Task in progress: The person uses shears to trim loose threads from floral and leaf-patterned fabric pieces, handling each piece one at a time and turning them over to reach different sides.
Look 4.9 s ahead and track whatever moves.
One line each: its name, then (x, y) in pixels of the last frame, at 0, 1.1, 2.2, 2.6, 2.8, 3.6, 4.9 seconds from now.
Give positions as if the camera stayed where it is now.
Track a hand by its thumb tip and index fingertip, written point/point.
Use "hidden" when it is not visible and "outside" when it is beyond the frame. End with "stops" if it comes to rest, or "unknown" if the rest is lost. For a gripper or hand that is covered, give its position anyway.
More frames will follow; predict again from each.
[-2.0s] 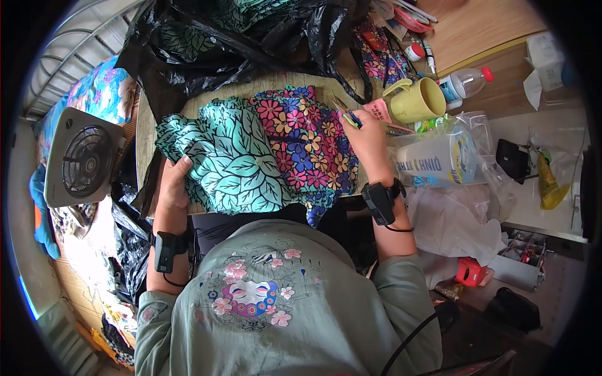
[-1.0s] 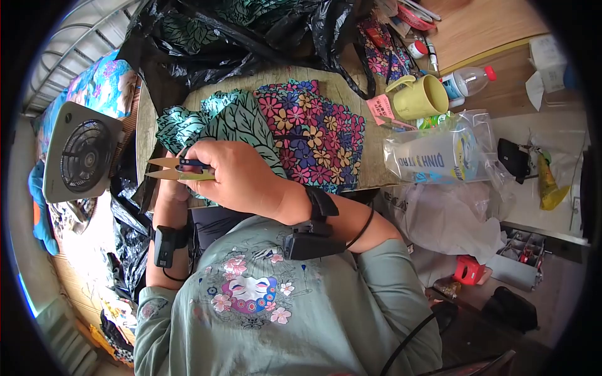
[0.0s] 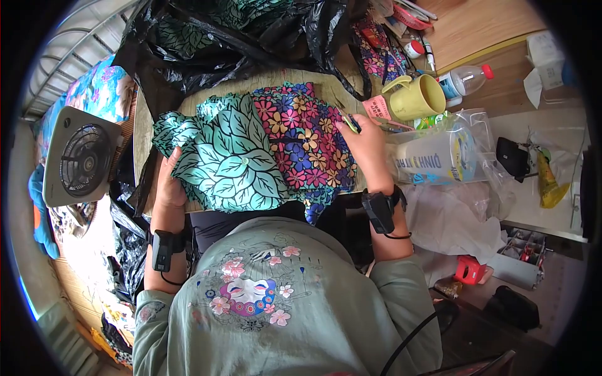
thread snips: (348, 119) (197, 176) (322, 149) (322, 148) (322, 148) (322, 148) (329, 145)
stack of leaf and floral fabric pieces: (254, 150) (253, 138) (254, 150) (254, 151) (255, 151) (255, 151) hidden
right hand: (341, 122)/(349, 119) (208, 177)/(200, 157) (324, 160)/(326, 140) (325, 160)/(326, 138) (325, 160)/(326, 139) (325, 160)/(326, 140) (330, 154)/(330, 136)

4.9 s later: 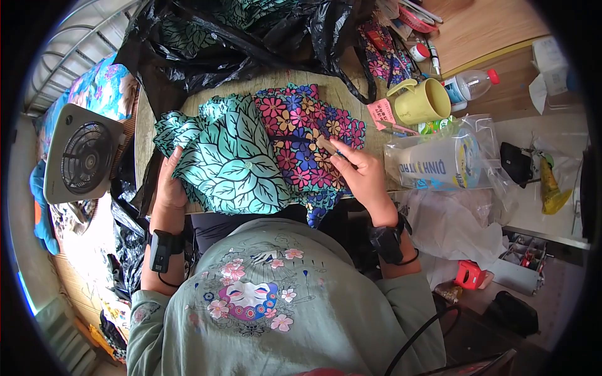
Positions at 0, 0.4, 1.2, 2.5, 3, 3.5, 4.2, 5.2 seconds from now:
thread snips: (332, 149) (326, 150) (352, 128) (366, 126) (368, 130) (186, 212) (195, 212) (198, 206)
stack of leaf and floral fabric pieces: hidden (257, 152) (258, 151) (256, 151) (256, 153) (254, 149) (250, 150) (235, 150)
right hand: (334, 158)/(333, 139) (329, 160)/(328, 142) (346, 130)/(357, 126) (355, 127)/(367, 110) (353, 127)/(357, 117) (205, 207)/(177, 190) (211, 211)/(178, 199) (209, 207)/(175, 192)

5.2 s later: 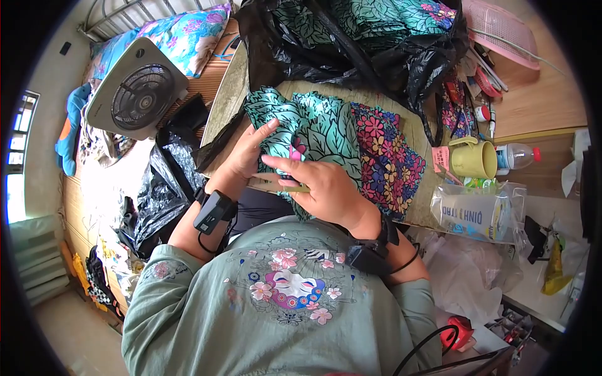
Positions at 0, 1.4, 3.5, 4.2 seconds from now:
thread snips: (282, 182) (396, 154) (392, 177) (417, 174)
stack of leaf and floral fabric pieces: (331, 147) (327, 152) (336, 156) (340, 156)
left hand: (273, 120)/(286, 118) (284, 129)/(294, 122) (279, 129)/(283, 119) (276, 126)/(284, 120)
right hand: (290, 187)/(268, 161) (377, 142)/(375, 138) (391, 185)/(395, 168) (410, 174)/(416, 172)

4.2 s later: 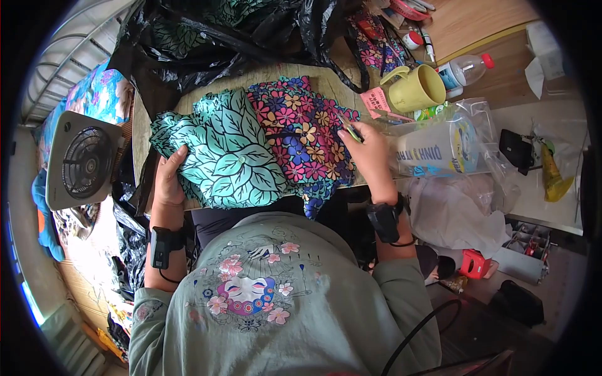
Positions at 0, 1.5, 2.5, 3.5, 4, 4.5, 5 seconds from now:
thread snips: (350, 129) (347, 124) (335, 101) (325, 96) (172, 178) (325, 131) (325, 144)
stack of leaf and floral fabric pieces: (254, 146) (262, 147) (255, 144) (243, 148) (233, 141) (238, 151) (248, 146)
left hand: (181, 146)/(190, 135) (177, 144)/(191, 132) (181, 145)/(190, 134) (180, 145)/(188, 134) (180, 153)/(188, 141) (189, 154)/(193, 136) (194, 150)/(197, 136)
right hand: (341, 132)/(350, 127) (341, 126)/(350, 122) (331, 103)/(340, 101) (301, 99)/(299, 88) (178, 177)/(164, 161) (315, 135)/(317, 114) (322, 151)/(321, 129)

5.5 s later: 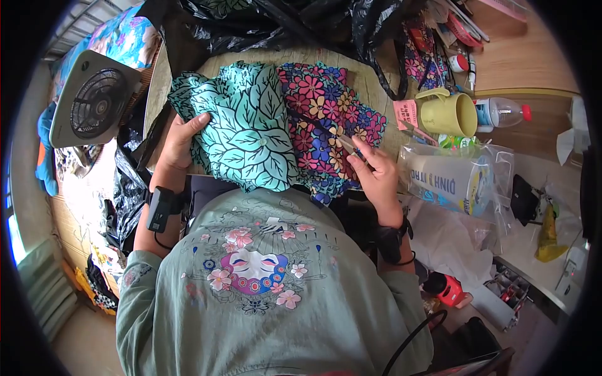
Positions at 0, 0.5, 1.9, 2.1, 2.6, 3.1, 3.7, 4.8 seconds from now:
thread snips: (353, 149) (347, 146) (348, 145) (353, 144) (347, 141) (348, 141) (347, 152) (390, 131)
right hand: (350, 157)/(356, 137) (349, 157)/(350, 136) (353, 154)/(347, 134) (356, 156)/(352, 134) (353, 153)/(348, 132) (353, 151)/(347, 133) (350, 159)/(346, 139) (376, 133)/(384, 119)

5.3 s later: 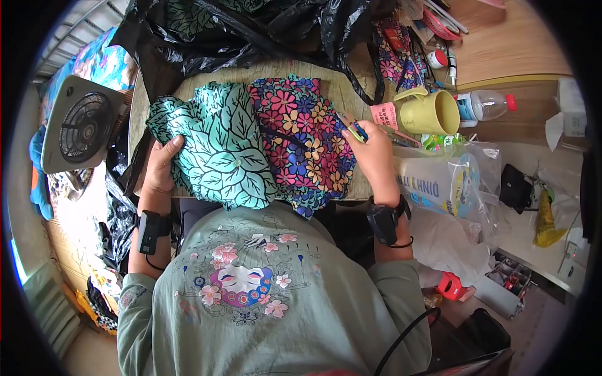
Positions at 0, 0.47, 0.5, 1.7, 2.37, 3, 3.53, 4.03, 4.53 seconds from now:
thread snips: (354, 129) (371, 131) (370, 131) (217, 162) (328, 153) (324, 151) (326, 151) (331, 153) (324, 152)
stack of leaf and floral fabric pieces: (252, 142) (253, 142) (252, 143) (242, 122) (254, 145) (254, 145) (255, 145) (255, 145) hidden
right hand: (346, 131)/(357, 126) (349, 129)/(360, 131) (347, 129)/(358, 132) (211, 169)/(202, 142) (331, 163)/(327, 141) (329, 161)/(323, 142) (326, 160)/(323, 141) (330, 163)/(328, 142) (327, 162)/(323, 144)

